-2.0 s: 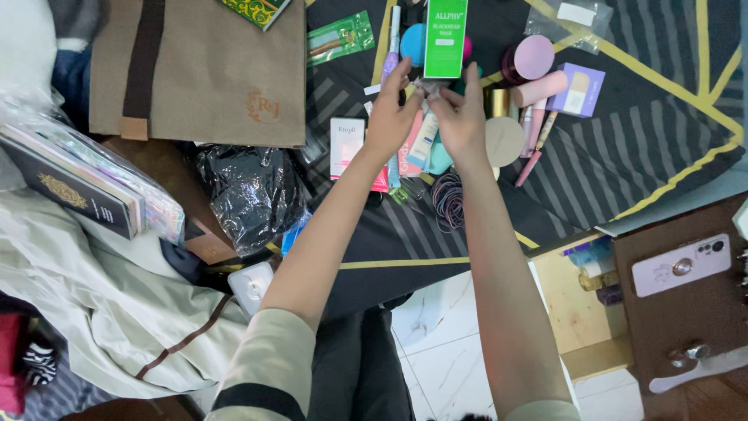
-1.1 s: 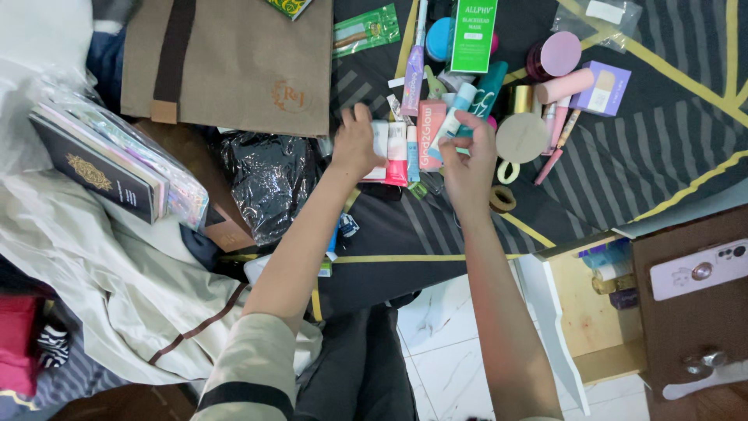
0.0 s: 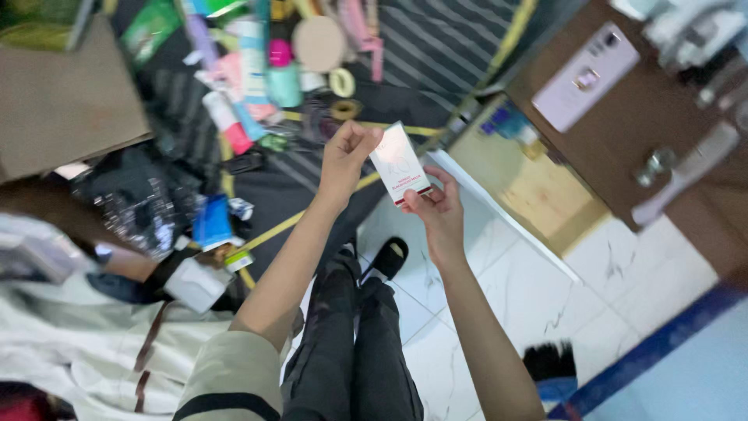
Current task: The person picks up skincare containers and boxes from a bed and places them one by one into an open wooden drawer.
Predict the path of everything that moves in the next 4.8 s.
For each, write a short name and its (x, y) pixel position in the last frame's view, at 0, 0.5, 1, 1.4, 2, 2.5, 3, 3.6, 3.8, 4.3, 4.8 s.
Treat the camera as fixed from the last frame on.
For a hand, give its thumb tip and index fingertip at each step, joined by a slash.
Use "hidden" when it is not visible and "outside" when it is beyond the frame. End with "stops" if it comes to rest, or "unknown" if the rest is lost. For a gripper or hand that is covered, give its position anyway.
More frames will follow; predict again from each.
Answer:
white skincare box with red stripe: (399, 164) (567, 242) (597, 231) (587, 212) hidden hidden hidden hidden (563, 203) (560, 208) (560, 208)
left hand: (377, 133)/(371, 140) (518, 225)/(517, 199) (545, 241)/(541, 208) (523, 227)/(528, 215) (531, 229)/(530, 221) (531, 228)/(529, 220) (525, 229)/(521, 221) (522, 226)/(519, 218) (523, 223)/(519, 216) (523, 231)/(515, 220) (526, 226)/(517, 214)
right hand: (410, 193)/(426, 169) (531, 258)/(535, 251) (565, 246)/(559, 245) (571, 218)/(576, 219) (573, 201)/(582, 198) (570, 201)/(581, 198) (579, 197)/(592, 195) (576, 199)/(589, 200) (553, 218)/(560, 218) (573, 181)/(582, 176) (576, 210)/(586, 201)

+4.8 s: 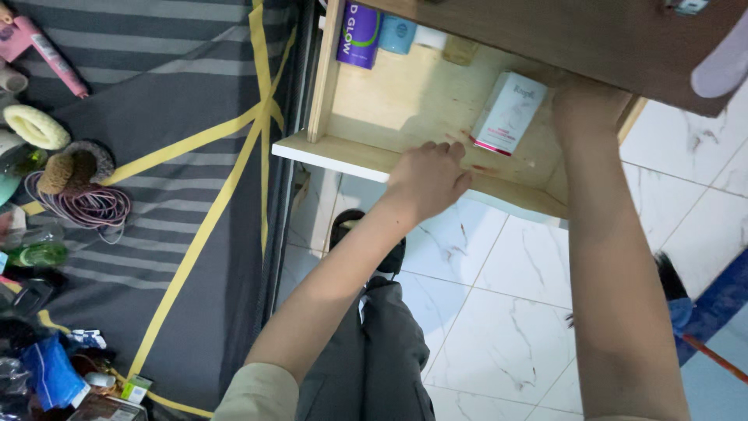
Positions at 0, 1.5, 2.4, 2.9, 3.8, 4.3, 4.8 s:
small pale pink container: hidden hidden hidden (555, 155) (407, 24) hidden hidden
left hand: (470, 174)/(452, 156) (466, 182)/(451, 158) (462, 182)/(451, 164) (461, 183)/(452, 165) (374, 95)/(370, 79) (367, 85)/(365, 71) (367, 88)/(363, 75)
right hand: (574, 75)/(588, 50) (542, 58)/(573, 56) (540, 134)/(543, 104) (551, 173)/(569, 181) (406, 35)/(424, 32) outside outside

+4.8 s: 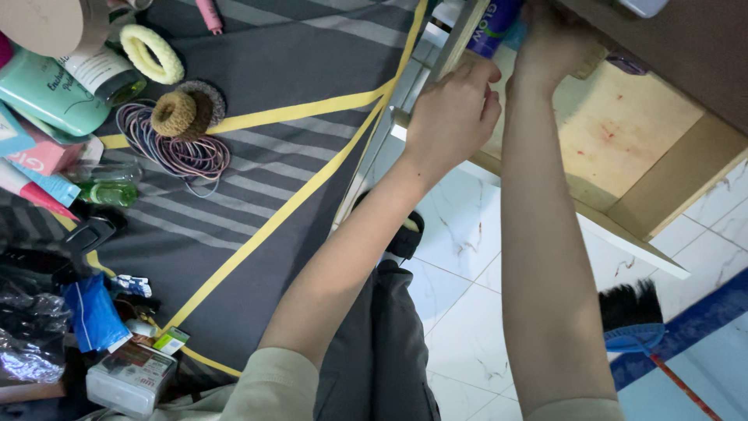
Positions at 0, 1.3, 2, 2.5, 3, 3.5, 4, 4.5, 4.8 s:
pink Glow box: (49, 153) (49, 153) (49, 153) (49, 153) (49, 153) (2, 113) (52, 108) (9, 173) (212, 179)
left hand: (491, 94)/(492, 80) (487, 94)/(482, 82) (352, 230)/(358, 214) (124, 373)/(114, 349) outside outside outside outside outside
right hand: outside/(545, 4) outside (477, 189)/(474, 166) (98, 308)/(87, 277) (5, 271)/outside outside outside outside (152, 339)/(160, 276)

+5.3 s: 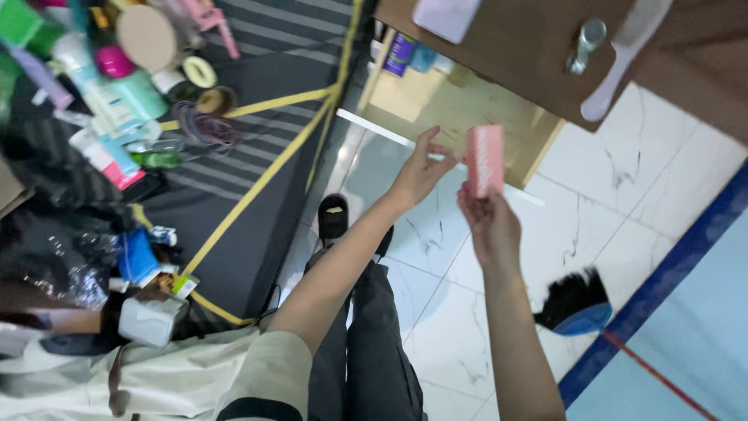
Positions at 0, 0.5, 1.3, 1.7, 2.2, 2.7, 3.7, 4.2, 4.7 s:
pink Glow box: (485, 161) (532, 135) hidden hidden hidden hidden hidden hidden hidden
white and red-pink tube: (105, 159) (105, 159) (105, 159) (105, 159) (105, 159) (105, 159) (108, 166) (90, 180) (230, 158)
left hand: (453, 161)/(437, 130) (479, 159)/(481, 149) (486, 164)/(480, 157) (483, 161)/(477, 154) (451, 179)/(454, 167) (286, 177)/(288, 165) (71, 178)/(41, 186) (36, 190)/(13, 181) (119, 158)/(144, 114)
right hand: (494, 192)/(479, 185) (541, 142)/(534, 146) (533, 121)/(533, 113) (516, 125)/(528, 111) (468, 140)/(470, 131) (327, 145)/(327, 135) (89, 181)/(88, 173) (75, 189)/(78, 182) (217, 188)/(214, 180)

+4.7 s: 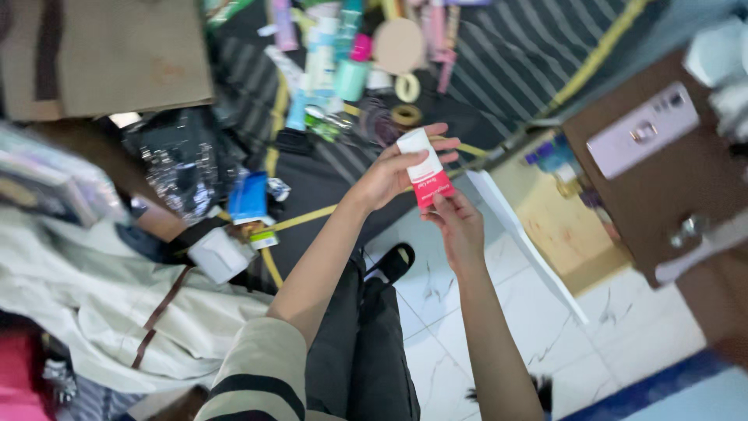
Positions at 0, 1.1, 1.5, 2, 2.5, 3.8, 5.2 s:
white and red-pink tube: (425, 170) (600, 285) (593, 273) hidden hidden hidden hidden
teal tube marked 35: (348, 29) hidden hidden hidden hidden hidden (342, 63)
left hand: (424, 149)/(441, 123) (564, 280)/(569, 272) (557, 280)/(556, 274) (565, 283)/(565, 277) (565, 282)/(566, 276) (539, 243)/(548, 235) (322, 96)/(327, 109)
right hand: (439, 196)/(435, 187) (625, 305)/(619, 303) (621, 288)/(616, 284) (611, 271)/(607, 271) (583, 265)/(604, 266) (559, 247)/(560, 236) (330, 88)/(330, 98)

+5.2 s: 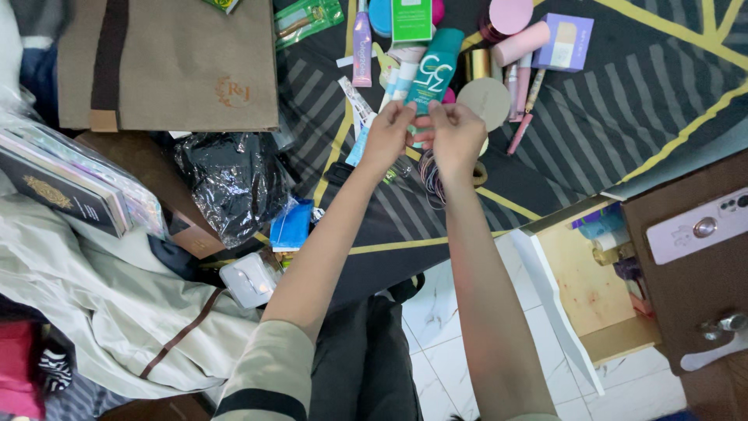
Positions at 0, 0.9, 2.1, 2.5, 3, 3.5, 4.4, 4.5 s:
teal tube marked 35: (434, 74) (614, 351) (647, 349) (635, 340) (638, 338) hidden hidden hidden
left hand: (416, 106)/(414, 119) (603, 330)/(613, 314) (581, 332)/(578, 324) (583, 332)/(577, 326) (585, 333)/(577, 328) (585, 334)/(577, 330) (584, 353)/(592, 351) (572, 339)/(577, 336)
right hand: (434, 102)/(429, 111) (624, 390)/(627, 373) (638, 353)/(654, 358) (615, 344)/(628, 346) (616, 342)/(630, 341) (635, 343)/(646, 340) (604, 338)/(618, 327) (596, 323)/(609, 309)

